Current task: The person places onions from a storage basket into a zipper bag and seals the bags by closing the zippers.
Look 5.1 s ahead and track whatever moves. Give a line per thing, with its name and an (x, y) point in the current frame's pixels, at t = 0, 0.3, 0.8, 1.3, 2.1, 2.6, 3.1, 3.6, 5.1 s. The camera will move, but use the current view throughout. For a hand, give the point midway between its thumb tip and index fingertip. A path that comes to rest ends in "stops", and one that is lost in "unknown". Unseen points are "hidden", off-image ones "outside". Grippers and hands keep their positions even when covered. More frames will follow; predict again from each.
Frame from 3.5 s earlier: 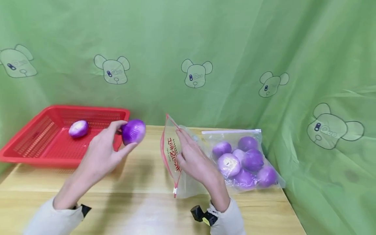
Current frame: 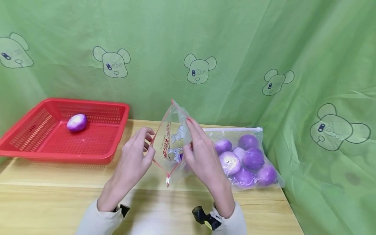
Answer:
purple onion: (77, 123) (77, 123) (77, 123) (77, 123) (79, 121) (82, 126) (88, 127) (93, 125) (170, 149)
left hand: (163, 140) (161, 136) (128, 127) (112, 123) (93, 121) (97, 125) (101, 124) (106, 123) (178, 148)
right hand: (196, 131) (193, 131) (187, 133) (189, 133) stops

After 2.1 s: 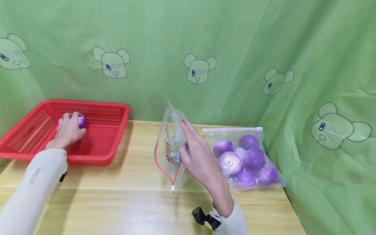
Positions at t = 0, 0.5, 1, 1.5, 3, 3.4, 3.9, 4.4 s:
purple onion: hidden hidden hidden hidden hidden hidden (184, 155) (164, 163)
purple onion: (78, 122) (82, 127) (87, 128) (93, 126) (174, 150) (168, 147) (189, 135) (188, 152)
clear printed bag with red zipper: (173, 148) (173, 148) (175, 149) (175, 149) (180, 149) (178, 148) (182, 130) (180, 141)
left hand: (93, 122) (96, 125) (101, 125) (106, 124) (179, 148) (175, 147) (170, 140) (158, 136)
right hand: (191, 133) (191, 133) (193, 133) (191, 133) (193, 132) (188, 132) (203, 120) (209, 122)

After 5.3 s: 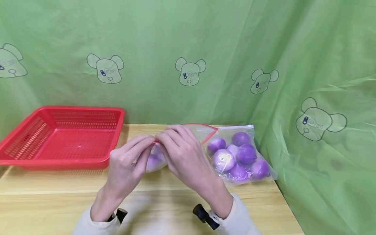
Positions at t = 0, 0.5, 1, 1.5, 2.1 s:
purple onion: (152, 162) (143, 164) (143, 164) (139, 169) hidden
purple onion: (160, 152) (158, 157) (162, 160) (159, 164) hidden
clear printed bag with red zipper: (170, 148) (165, 151) (165, 151) (161, 152) hidden
left hand: (164, 141) (155, 138) (149, 135) (137, 131) unknown
right hand: (166, 142) (177, 135) (188, 133) (199, 129) unknown

